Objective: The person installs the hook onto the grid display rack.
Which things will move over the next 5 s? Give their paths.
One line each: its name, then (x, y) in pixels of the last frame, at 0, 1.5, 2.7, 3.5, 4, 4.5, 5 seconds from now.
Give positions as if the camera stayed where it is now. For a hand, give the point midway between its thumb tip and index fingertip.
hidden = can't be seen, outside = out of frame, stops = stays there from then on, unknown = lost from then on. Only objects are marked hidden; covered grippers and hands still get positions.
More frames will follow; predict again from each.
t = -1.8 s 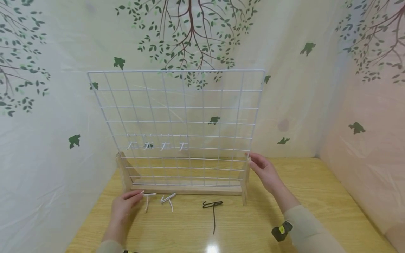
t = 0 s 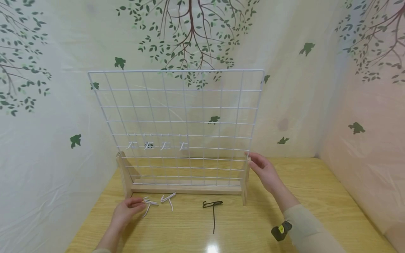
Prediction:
small white wire hook: (150, 204) (149, 206) (152, 207) (153, 207) (151, 206) (152, 195) (155, 189)
left hand: (145, 203) (148, 213) (149, 209) (147, 205) (146, 200) (146, 191) (150, 186)

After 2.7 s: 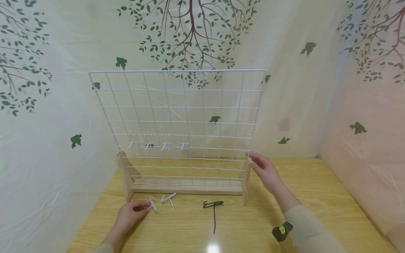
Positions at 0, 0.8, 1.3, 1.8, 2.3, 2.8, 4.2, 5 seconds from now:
small white wire hook: (153, 205) (153, 206) (152, 205) (153, 193) (156, 187) (164, 185) (182, 169) (185, 160)
left hand: (150, 207) (148, 204) (147, 199) (147, 189) (151, 185) (159, 182) (176, 168) (178, 159)

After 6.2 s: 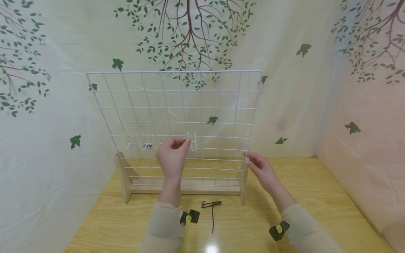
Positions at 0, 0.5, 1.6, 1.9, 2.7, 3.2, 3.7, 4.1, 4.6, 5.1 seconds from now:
left hand: (189, 140) (191, 141) (192, 149) (193, 156) (202, 179) (196, 191) (184, 197) (176, 196) (169, 200) (167, 204)

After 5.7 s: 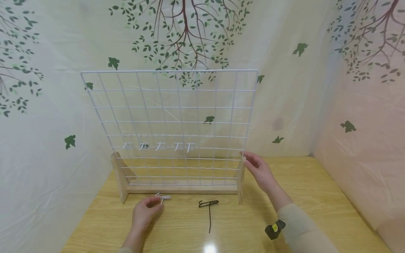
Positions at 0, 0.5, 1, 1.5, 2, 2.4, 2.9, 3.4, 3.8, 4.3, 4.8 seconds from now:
left hand: (163, 202) (164, 203) (163, 202) (161, 202) (160, 201) (159, 201) (158, 201) (157, 200) (157, 199) (160, 198) (168, 193)

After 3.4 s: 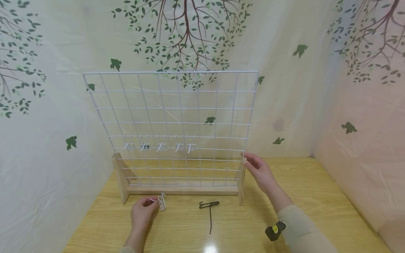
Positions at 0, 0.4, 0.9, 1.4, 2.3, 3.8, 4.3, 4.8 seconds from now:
small white wire hook: (162, 202) (162, 201) (164, 200) (172, 196) (189, 177) (206, 149) (207, 142) (207, 141)
left hand: (158, 200) (158, 200) (161, 198) (169, 193) (186, 175) (203, 146) (204, 139) (204, 138)

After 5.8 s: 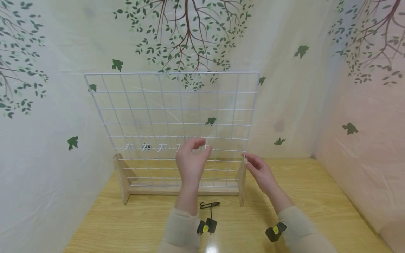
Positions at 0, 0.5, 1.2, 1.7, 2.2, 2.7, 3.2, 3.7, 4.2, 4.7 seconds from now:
left hand: (209, 143) (209, 150) (214, 164) (216, 175) (214, 189) (213, 198) (211, 203) (210, 210) (210, 214) (213, 215)

